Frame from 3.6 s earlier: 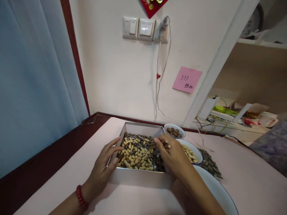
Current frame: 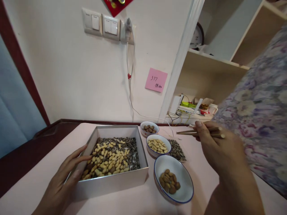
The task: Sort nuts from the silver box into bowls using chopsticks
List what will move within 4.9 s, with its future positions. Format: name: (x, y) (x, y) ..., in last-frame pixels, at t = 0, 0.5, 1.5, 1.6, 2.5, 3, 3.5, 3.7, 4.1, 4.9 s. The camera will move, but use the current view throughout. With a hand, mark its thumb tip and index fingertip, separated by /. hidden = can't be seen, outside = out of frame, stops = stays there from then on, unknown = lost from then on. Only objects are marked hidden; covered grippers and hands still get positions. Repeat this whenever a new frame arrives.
pair of wooden chopsticks: (200, 133) (158, 137) (130, 146) (130, 145) (186, 129) (133, 144) (132, 143) (132, 145) (132, 145) (137, 142)
right hand: (197, 121)/(195, 133) (156, 131)/(153, 137) (126, 140)/(128, 150) (126, 139)/(129, 150) (185, 122)/(179, 124) (129, 138)/(132, 147) (130, 138)/(133, 147) (128, 139)/(131, 149) (128, 139)/(131, 149) (136, 134)/(138, 144)

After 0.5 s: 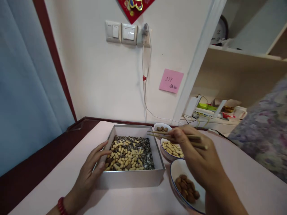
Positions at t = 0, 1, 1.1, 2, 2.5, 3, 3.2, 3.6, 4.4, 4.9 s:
pair of wooden chopsticks: (177, 138) (146, 144) (146, 144) (208, 132) (149, 143) (149, 142) (149, 144) (148, 144) (154, 141) (156, 141)
right hand: (175, 132)/(171, 137) (143, 138)/(144, 148) (143, 138)/(146, 148) (208, 125)/(200, 127) (146, 137)/(148, 146) (147, 136)/(149, 146) (144, 137)/(147, 147) (144, 137)/(147, 147) (154, 133)/(155, 143) unknown

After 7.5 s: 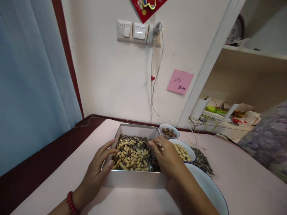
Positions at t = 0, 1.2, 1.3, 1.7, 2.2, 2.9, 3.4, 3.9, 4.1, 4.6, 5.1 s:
pair of wooden chopsticks: (155, 146) (159, 144) (169, 142) (175, 142) (185, 141) (155, 147) (227, 139) (236, 139) (189, 143) (160, 146) (168, 144)
right hand: (151, 141)/(150, 147) (158, 136)/(159, 147) (168, 134)/(166, 144) unknown

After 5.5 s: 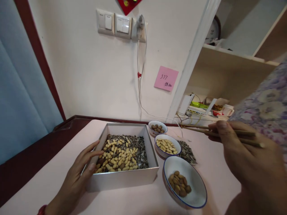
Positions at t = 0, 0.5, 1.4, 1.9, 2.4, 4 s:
pair of wooden chopsticks: (221, 133) (165, 142) (154, 143) (227, 134) (165, 142) (196, 130)
right hand: (219, 128)/(211, 127) (159, 134)/(160, 147) (151, 135)/(155, 148) (228, 123)/(218, 127) (162, 134)/(163, 146) (194, 123)/(187, 127)

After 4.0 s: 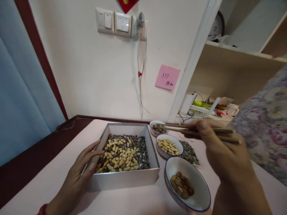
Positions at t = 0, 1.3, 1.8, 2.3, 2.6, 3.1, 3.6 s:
pair of wooden chopsticks: (199, 130) (149, 145) (167, 142) (168, 141) (169, 141) (150, 144) (149, 143)
right hand: (196, 123)/(189, 127) (143, 139)/(146, 150) (162, 134)/(164, 147) unknown

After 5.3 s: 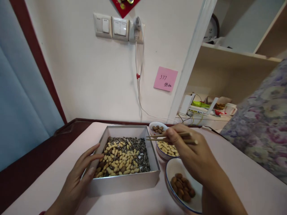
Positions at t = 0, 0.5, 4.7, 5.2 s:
pair of wooden chopsticks: (171, 138) (150, 144) hidden (154, 161)
left hand: (93, 165)/(102, 156) (95, 167)/(102, 158) outside outside
right hand: (169, 131)/(168, 142) (144, 137)/(148, 148) unknown

